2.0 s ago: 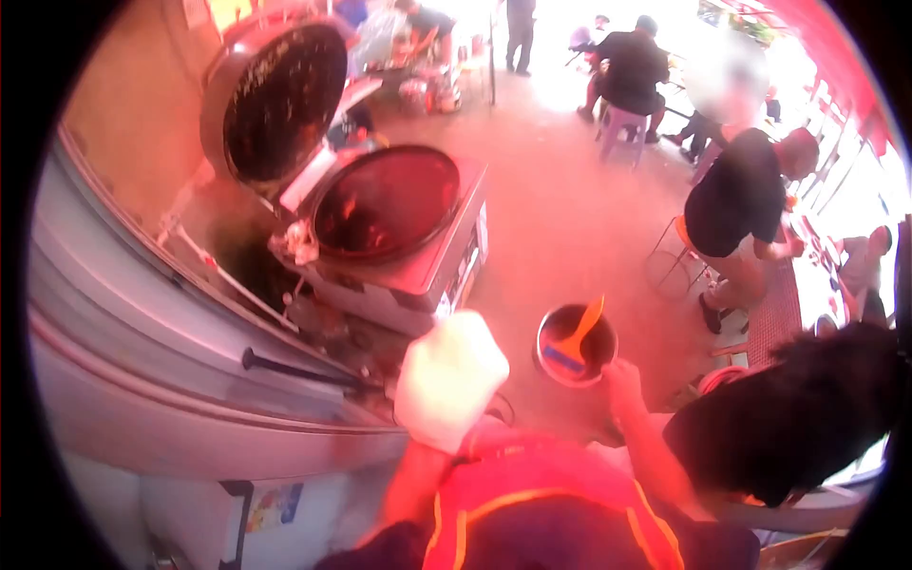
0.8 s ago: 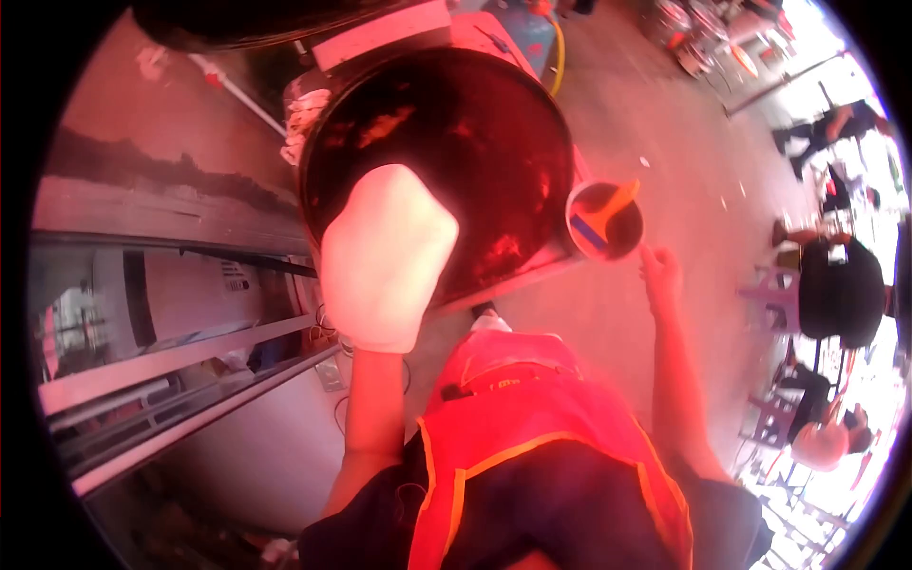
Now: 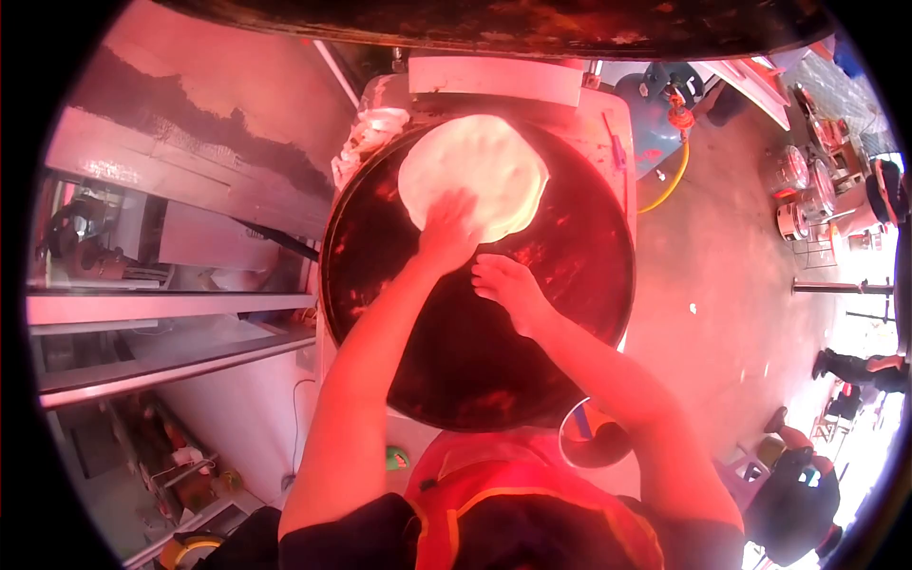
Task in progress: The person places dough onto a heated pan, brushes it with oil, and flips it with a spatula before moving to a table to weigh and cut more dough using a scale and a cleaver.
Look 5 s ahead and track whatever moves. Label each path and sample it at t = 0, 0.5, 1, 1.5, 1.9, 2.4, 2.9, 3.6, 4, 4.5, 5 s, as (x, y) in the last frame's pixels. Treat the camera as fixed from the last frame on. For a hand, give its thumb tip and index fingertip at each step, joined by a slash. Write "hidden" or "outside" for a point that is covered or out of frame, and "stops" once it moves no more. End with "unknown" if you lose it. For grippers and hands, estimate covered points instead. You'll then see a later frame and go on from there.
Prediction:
round flat dough: (472, 175) (474, 172) (474, 179) (396, 259) (388, 266) stops
round flat dough: hidden hidden hidden (441, 187) (460, 180) (463, 179) (484, 291) (466, 358) stops
round flat dough: hidden hidden hidden hidden hidden hidden (459, 188) (472, 182) (453, 179) (455, 180) (536, 282)
left hand: (476, 224)/(471, 194) (461, 234)/(462, 209) (408, 212)/(418, 206) (339, 294)/(349, 284) (407, 259)/(412, 245) (439, 198)/(445, 187) (444, 338)/(450, 335) (483, 285)/(483, 271) (507, 224)/(480, 196) (480, 215)/(476, 197) (554, 326)/(558, 321)
right hand: (486, 257)/(480, 250) (494, 218)/(492, 214) (469, 230)/(466, 215) (374, 317)/(373, 312) (488, 222)/(483, 206) (481, 201)/(473, 187) (503, 350)/(493, 341) (520, 185)/(535, 175) (512, 167)/(513, 155) (512, 174)/(510, 170) (576, 281)/(579, 273)

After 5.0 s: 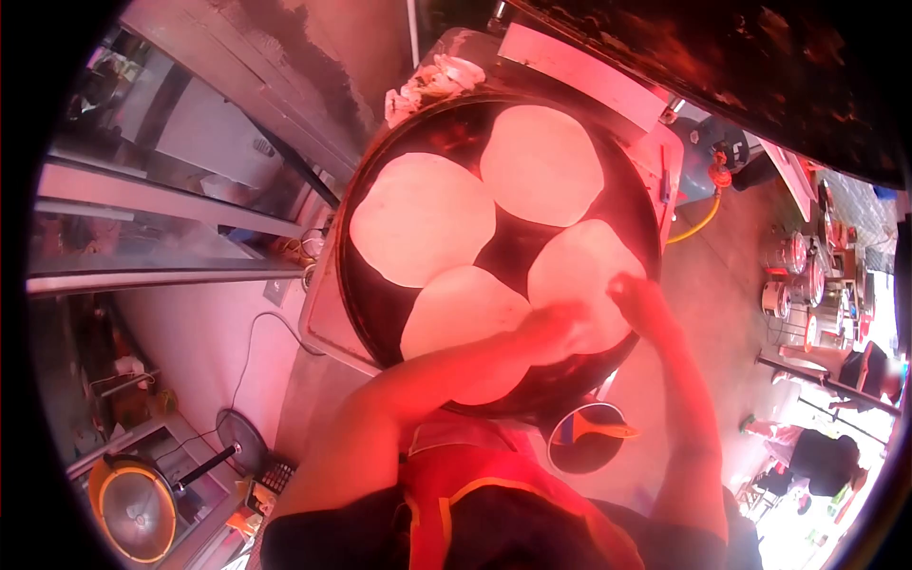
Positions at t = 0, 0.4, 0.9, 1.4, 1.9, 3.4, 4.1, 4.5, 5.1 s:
metal oil cup with handle: (587, 437) (587, 437) (587, 437) (587, 437) (587, 437) (587, 437) (589, 435) (576, 417) (616, 419)
yellow brush with blue band: (589, 427) (589, 427) (589, 427) (589, 427) (589, 427) (589, 427) (589, 427) (582, 429) (656, 459)
left hand: (585, 329)/(588, 325) (424, 221)/(408, 186) (414, 212)/(389, 185) (414, 210)/(389, 182) (419, 244)/(407, 207) (453, 365)/(466, 312) (528, 455)/(522, 443) (552, 437)/(541, 439) (591, 464)/(578, 460)
right hand: (613, 292)/(615, 286) (434, 218)/(437, 182) (439, 205)/(443, 168) (525, 167)/(550, 139) (493, 280)/(501, 239) (477, 342)/(489, 300) (664, 423)/(679, 412) (609, 443)/(620, 434) (669, 488)/(672, 483)

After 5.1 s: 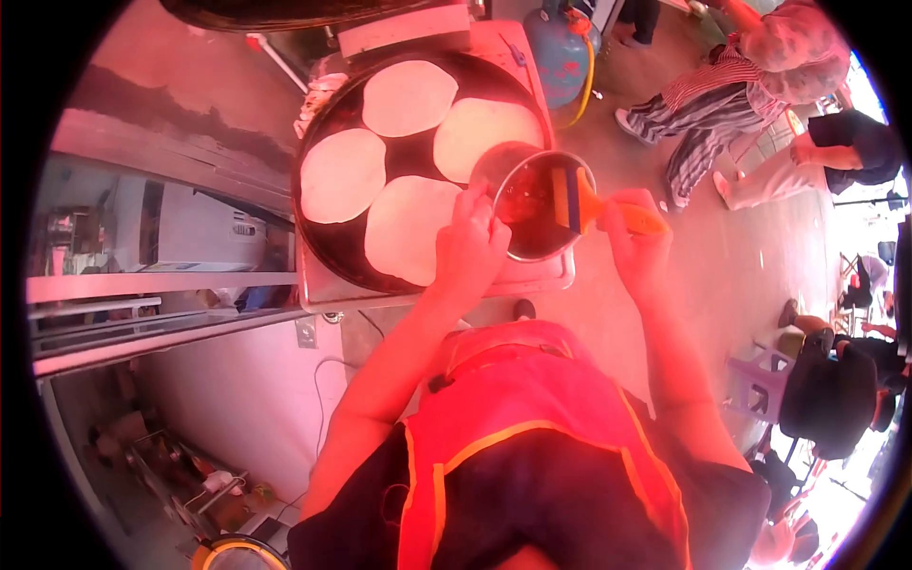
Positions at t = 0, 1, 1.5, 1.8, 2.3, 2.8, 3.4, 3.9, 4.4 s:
metal oil cup with handle: (542, 205) (323, 168) (265, 209) (256, 210) (259, 206) (296, 186) (395, 142) (331, 160) (324, 162)
yellow brush with blue band: (591, 205) (410, 128) (456, 55) (348, 110) (404, 103) (478, 87) (428, 137) (533, 118) (484, 163)
left hand: (497, 220)/(487, 226) (295, 194)/(294, 192) (244, 243)/(246, 239) (236, 244)/(237, 245) (237, 240)/(241, 239) (271, 216)/(273, 213) (361, 164)/(358, 171) (308, 183)/(310, 181) (296, 188)/(296, 183)
right hand: (607, 208)/(609, 202) (431, 113)/(427, 113) (449, 43)/(453, 48) (342, 103)/(346, 101) (394, 106)/(386, 105) (490, 69)/(490, 69) (419, 126)/(427, 128) (538, 100)/(540, 101) (483, 138)/(485, 134)

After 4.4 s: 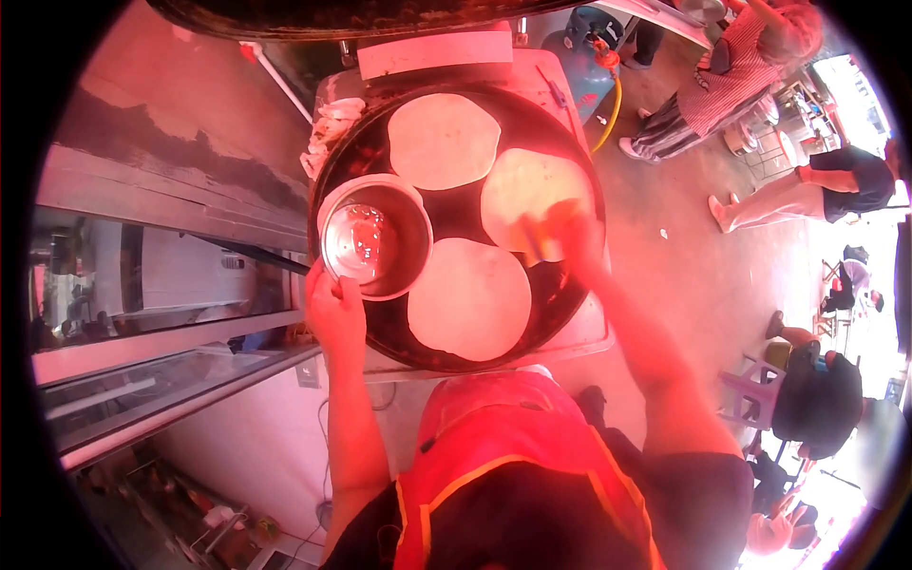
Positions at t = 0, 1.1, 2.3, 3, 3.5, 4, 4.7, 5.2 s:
metal oil cup with handle: (375, 238) (389, 298) (332, 349) (361, 310) (268, 330) (253, 339) (278, 334) (378, 282)
yellow brush with blue band: (544, 232) (466, 255) (522, 255) (393, 262) (381, 219) (369, 282) (407, 285) (483, 190)
left hand: (344, 276)/(339, 264) (373, 327)/(370, 344) (329, 383)/(328, 396) (345, 344)/(342, 346) (267, 365)/(267, 370) (252, 372)/(257, 384) (271, 368)/(277, 379) (344, 327)/(342, 326)
right hand: (555, 211)/(555, 206) (485, 251)/(478, 250) (508, 287)/(498, 268) (369, 279)/(372, 269) (373, 204)/(373, 209) (345, 293)/(342, 292) (399, 281)/(390, 272) (545, 173)/(532, 169)

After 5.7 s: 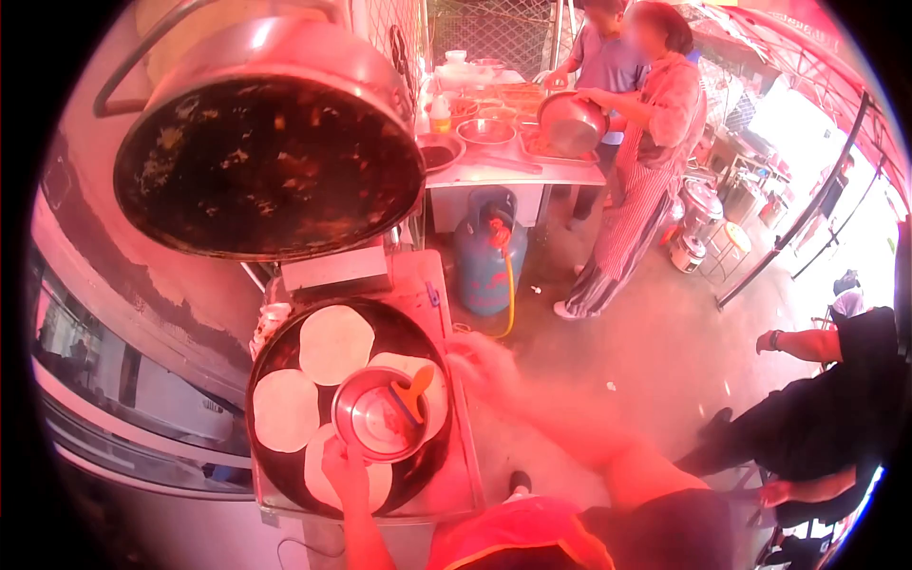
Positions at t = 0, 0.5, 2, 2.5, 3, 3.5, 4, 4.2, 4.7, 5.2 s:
metal oil cup with handle: (379, 413) (373, 392) (366, 507) (371, 525) (352, 545) (346, 537) (351, 535) (355, 537) (356, 542) (385, 569)
metal spatula tongs: (502, 161) (502, 161) (423, 326) (346, 317) (362, 371) (394, 332) (397, 327) (399, 322) (362, 377) (297, 394)
left hand: (355, 439)/(355, 439) (355, 437)/(356, 435) (394, 544)/(396, 541) (406, 554)/(402, 550) outside (374, 569)/(375, 567) (383, 567)/(380, 563) (386, 569)/(383, 566) outside/(385, 569) outside
right hand: (450, 357)/(451, 344) (551, 232)/(551, 227) (438, 326)/(444, 331) (360, 322)/(359, 324) (408, 358)/(387, 345) (419, 330)/(422, 335) (418, 322)/(424, 326) (418, 316)/(425, 320) (390, 365)/(397, 369) (308, 400)/(307, 400)

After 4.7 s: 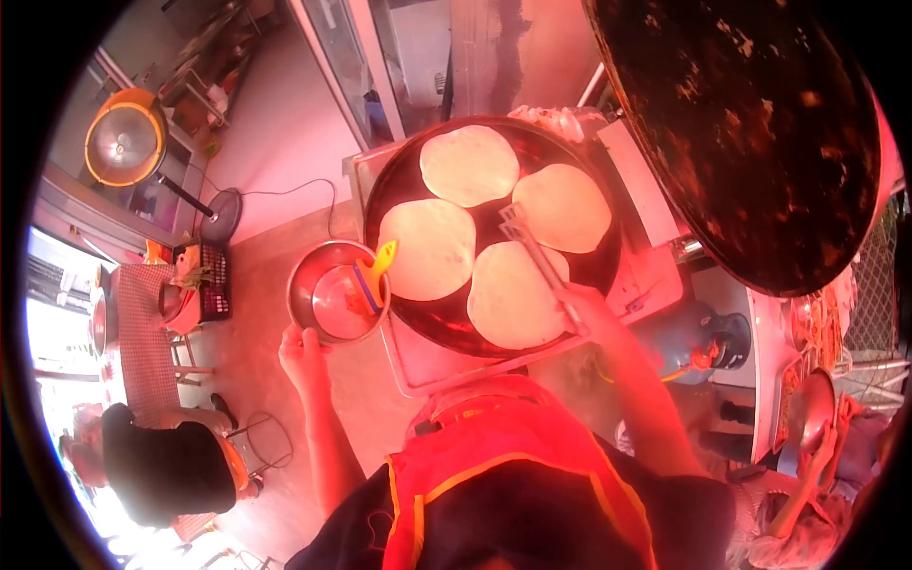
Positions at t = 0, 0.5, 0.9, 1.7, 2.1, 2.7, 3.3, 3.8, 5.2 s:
round flat dough: (469, 165) (464, 164) (487, 155) (474, 164) stops
round flat dough: (426, 248) (426, 248) (426, 248) (426, 248) (424, 248) (423, 220) (427, 244) stops
metal oil cup with handle: (338, 291) (315, 323) (305, 317) (315, 323) (311, 339) (301, 346) (321, 318) (337, 316) (328, 313)
metal spatula tongs: (539, 262) (493, 178) (461, 167) (505, 240) (495, 237) (430, 242) (629, 322) (553, 280) (604, 307)
left hand: (308, 330)/(314, 326) (292, 361)/(298, 352) (284, 354)/(290, 348) (291, 360)/(298, 355) (293, 378)/(296, 370) (285, 388)/(288, 377) (297, 357)/(302, 348) (310, 357)/(316, 349) (301, 353)/(308, 347)
right hand: (560, 290)/(556, 297) (490, 192)/(490, 189) (475, 207)/(487, 186) (519, 259)/(516, 268) (526, 246)/(526, 255) (484, 275)/(471, 246) (656, 339)/(650, 344) (585, 302)/(574, 297) (633, 326)/(625, 325)

